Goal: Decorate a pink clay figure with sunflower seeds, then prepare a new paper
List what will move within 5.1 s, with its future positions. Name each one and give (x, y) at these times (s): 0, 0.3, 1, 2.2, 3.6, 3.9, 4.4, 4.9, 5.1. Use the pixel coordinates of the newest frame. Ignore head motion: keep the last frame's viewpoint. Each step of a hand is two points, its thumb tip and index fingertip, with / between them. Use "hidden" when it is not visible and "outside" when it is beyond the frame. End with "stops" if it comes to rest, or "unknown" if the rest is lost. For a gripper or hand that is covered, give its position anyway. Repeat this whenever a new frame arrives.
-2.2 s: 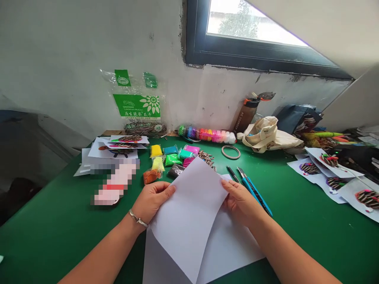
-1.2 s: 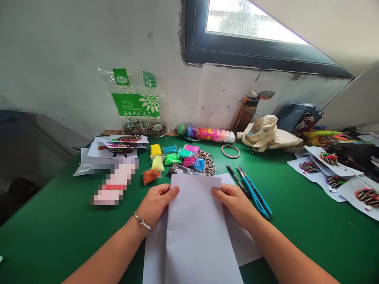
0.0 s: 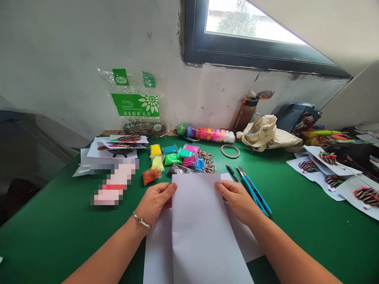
folded white paper sheet: (204, 230) (225, 233) (192, 220) (194, 202) (185, 237) (185, 221) (185, 207) (189, 209) (191, 211)
left hand: (178, 184)/(177, 195) (171, 180)/(174, 178) (169, 183)/(169, 185) (165, 178)/(165, 181) (179, 205)/(176, 213) (176, 191)/(173, 199) (173, 184)/(171, 190) (178, 188)/(176, 194) (180, 189)/(178, 196)
right hand: (216, 184)/(226, 196) (210, 183)/(226, 190) (212, 197)/(219, 204) (225, 173)/(225, 181) (201, 188)/(201, 194) (223, 168)/(216, 173) (210, 180)/(205, 185) (221, 173)/(217, 182) (224, 170)/(223, 181)

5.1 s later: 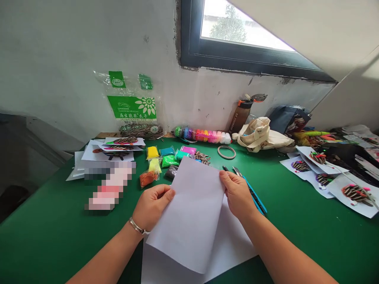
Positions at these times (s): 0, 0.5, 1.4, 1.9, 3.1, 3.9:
folded white paper sheet: (188, 213) (184, 204) (179, 193) (176, 187) (184, 207) (197, 215)
left hand: (178, 191)/(176, 198) (169, 185)/(168, 191) (163, 180)/(162, 184) (160, 177)/(160, 180) (167, 185)/(167, 187) (177, 199)/(182, 191)
right hand: (221, 171)/(220, 182) (208, 181)/(202, 191) (196, 203)/(194, 217) (193, 218)/(201, 235) (201, 219)/(199, 233) (172, 257)/(170, 215)

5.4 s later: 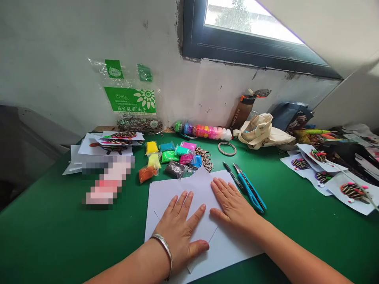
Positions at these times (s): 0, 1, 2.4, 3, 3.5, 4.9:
folded white paper sheet: (192, 215) (192, 209) (192, 209) (191, 210) hidden (196, 222)
left hand: (208, 245)/(206, 206) outside/(214, 237) (245, 245)/(232, 206) outside/(201, 246) unknown
right hand: (212, 210)/(212, 184) (212, 205)/(212, 183) (214, 199)/(211, 182) (211, 205)/(211, 183) unknown

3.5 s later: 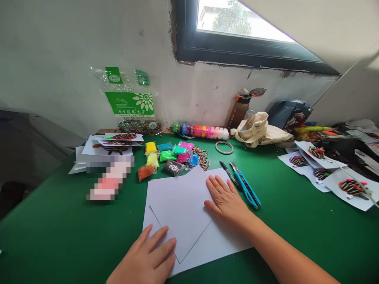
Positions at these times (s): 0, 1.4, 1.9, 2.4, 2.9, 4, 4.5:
folded white paper sheet: hidden (191, 217) (187, 216) (184, 213) (181, 204) (177, 206) (177, 205)

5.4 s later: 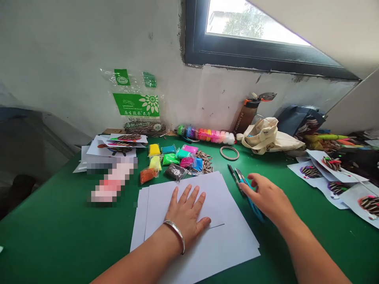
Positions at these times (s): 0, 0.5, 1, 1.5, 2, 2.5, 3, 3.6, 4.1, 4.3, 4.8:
blue utility knife: (250, 196) (249, 194) (248, 183) (229, 189) (227, 187) (225, 188) (222, 199) (234, 203) (220, 180) (221, 181) (218, 189)
black pen: (236, 180) (235, 190) (236, 186) stops
right hand: (240, 185)/(245, 183) (246, 197)/(251, 195) (250, 189)/(249, 180) (236, 195)/(229, 187) (232, 193)/(227, 185) (230, 194)/(224, 185) (229, 203)/(217, 195) (241, 209)/(232, 200) (227, 185)/(222, 179) (228, 186)/(221, 179) (225, 193)/(217, 185)

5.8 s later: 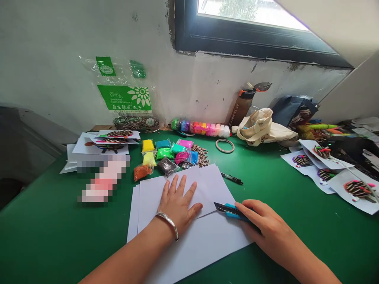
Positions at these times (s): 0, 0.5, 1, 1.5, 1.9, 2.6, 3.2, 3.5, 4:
blue utility knife: (236, 213) (236, 215) (228, 218) (225, 221) (224, 224) (219, 226) (210, 227) (205, 226) (203, 230)
right hand: (246, 219)/(234, 205) (246, 222)/(233, 207) (239, 227)/(228, 212) (236, 229)/(224, 214) (236, 232)/(225, 217) (231, 236)/(220, 220) (224, 238)/(214, 221) (219, 235)/(208, 220) (217, 238)/(203, 224)

